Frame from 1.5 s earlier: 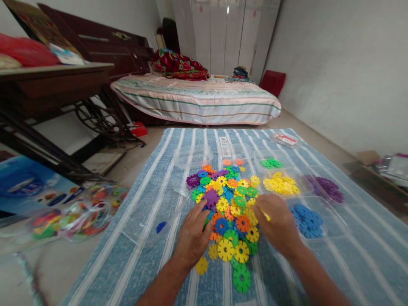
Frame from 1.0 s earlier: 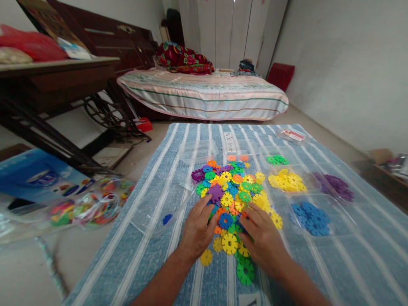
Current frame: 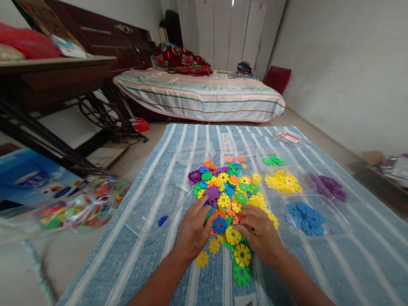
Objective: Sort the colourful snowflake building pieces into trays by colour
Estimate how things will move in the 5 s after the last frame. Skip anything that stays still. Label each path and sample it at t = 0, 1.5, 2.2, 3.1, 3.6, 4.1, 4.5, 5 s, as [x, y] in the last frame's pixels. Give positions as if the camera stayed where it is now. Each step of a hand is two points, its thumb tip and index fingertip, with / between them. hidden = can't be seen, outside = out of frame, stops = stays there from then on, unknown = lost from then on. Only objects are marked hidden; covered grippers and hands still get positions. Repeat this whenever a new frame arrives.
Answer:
orange snowflake piece: [238, 220] [238, 235] [230, 150] stops
yellow snowflake piece: [233, 235] [225, 245] [225, 245] [220, 245] [283, 185] hidden hidden hidden
yellow snowflake piece: hidden [224, 249] [224, 249] [224, 249] [224, 249] [224, 249] [230, 248] [270, 222]
right hand: [236, 225]/[237, 229] [241, 228]/[241, 232] [239, 190]/[237, 192] [225, 241]/[220, 241] [275, 182]/[272, 185] [232, 246]/[231, 235] [232, 243]/[230, 243] [273, 213]/[270, 208]

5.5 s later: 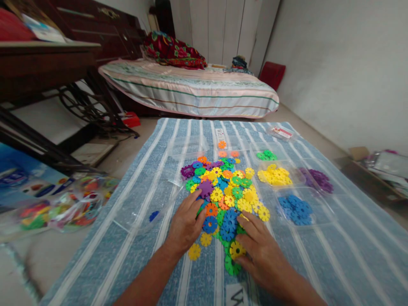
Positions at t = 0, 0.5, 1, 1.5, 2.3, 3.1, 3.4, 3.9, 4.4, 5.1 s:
yellow snowflake piece: [237, 250] [282, 177] hidden hidden hidden hidden hidden hidden hidden hidden
green snowflake piece: [232, 265] [232, 265] [232, 265] [232, 265] [229, 262] [231, 250] [229, 252] hidden hidden hidden
yellow snowflake piece: hidden [245, 221] [251, 213] [258, 204] hidden hidden hidden hidden hidden hidden
right hand: [240, 252]/[236, 247] [282, 195]/[282, 191] [229, 231]/[230, 220] [259, 213]/[255, 211] [230, 269]/[229, 260] [244, 211]/[242, 210] [230, 264]/[225, 245] [232, 246]/[226, 242] [235, 240]/[230, 237] [254, 177]/[254, 184]

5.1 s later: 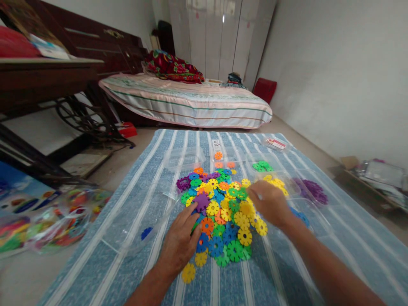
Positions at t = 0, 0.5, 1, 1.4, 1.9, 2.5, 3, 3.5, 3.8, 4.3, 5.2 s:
green snowflake piece: [235, 251] [235, 251] [234, 243] [265, 162] hidden hidden hidden hidden hidden hidden hidden
yellow snowflake piece: [245, 236] [244, 235] [259, 206] [271, 183] hidden hidden hidden hidden hidden hidden hidden
blue snowflake piece: hidden [230, 235] [230, 235] [230, 235] [230, 235] [291, 218] hidden hidden hidden hidden hidden
blue snowflake piece: [215, 247] [215, 247] [215, 247] [215, 247] [215, 247] [215, 247] [213, 250] [255, 230] [285, 216] hidden hidden
right hand: [251, 190]/[252, 197] [244, 238]/[243, 237] [241, 246]/[237, 247] [261, 182]/[260, 178] [232, 238]/[228, 237] [292, 213]/[293, 212] [208, 259]/[210, 245] [257, 229]/[252, 228] [277, 230]/[274, 227] [243, 237]/[243, 238] [240, 228]/[240, 221]

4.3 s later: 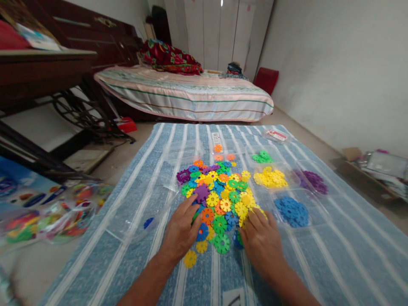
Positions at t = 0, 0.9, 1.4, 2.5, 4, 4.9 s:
green snowflake piece: [245, 239] [245, 239] [245, 239] hidden [238, 239] [284, 182]
right hand: [242, 226]/[241, 227] [239, 218]/[239, 211] [258, 204]/[254, 206] [248, 234]/[241, 240] [241, 244]/[234, 238] [273, 196]/[269, 196]

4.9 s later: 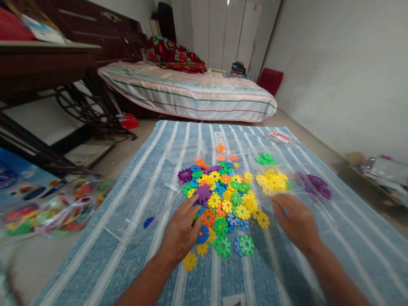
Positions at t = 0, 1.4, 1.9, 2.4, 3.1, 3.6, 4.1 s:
green snowflake piece: [289, 185] [286, 183] [287, 182] [285, 156] hidden hidden hidden
green snowflake piece: [247, 245] [247, 245] [247, 245] [247, 245] [248, 246] [272, 156] hidden
right hand: [276, 200]/[272, 198] [280, 181]/[280, 177] [291, 182]/[283, 182] [290, 160]/[282, 155] [252, 248]/[249, 246] [280, 166]/[283, 162] [229, 249]/[229, 242]

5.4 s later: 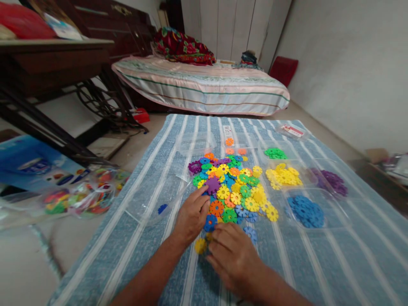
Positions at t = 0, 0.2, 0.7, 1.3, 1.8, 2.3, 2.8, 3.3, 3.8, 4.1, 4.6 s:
yellow snowflake piece: [200, 246] [200, 246] [200, 246] [200, 246] [200, 246] [200, 246] [200, 246] [200, 246] [200, 246] [211, 233] [251, 201]
yellow snowflake piece: [209, 237] [214, 235] [224, 229] [236, 224] [236, 221] [236, 221] [236, 221] hidden hidden hidden hidden
blue snowflake piece: hidden hidden hidden [241, 215] [244, 220] [295, 202] hidden hidden hidden hidden hidden
light blue snowflake piece: [251, 234] [251, 234] [241, 214] hidden hidden hidden hidden hidden hidden hidden hidden
right hand: [208, 256]/[206, 254] [192, 262]/[191, 256] [241, 233]/[232, 230] [239, 229]/[236, 225] [248, 229]/[244, 232] [282, 196]/[278, 197] [248, 215]/[247, 211] [243, 225]/[237, 224] [229, 231]/[226, 226] [212, 233]/[208, 230] [253, 210]/[246, 211]

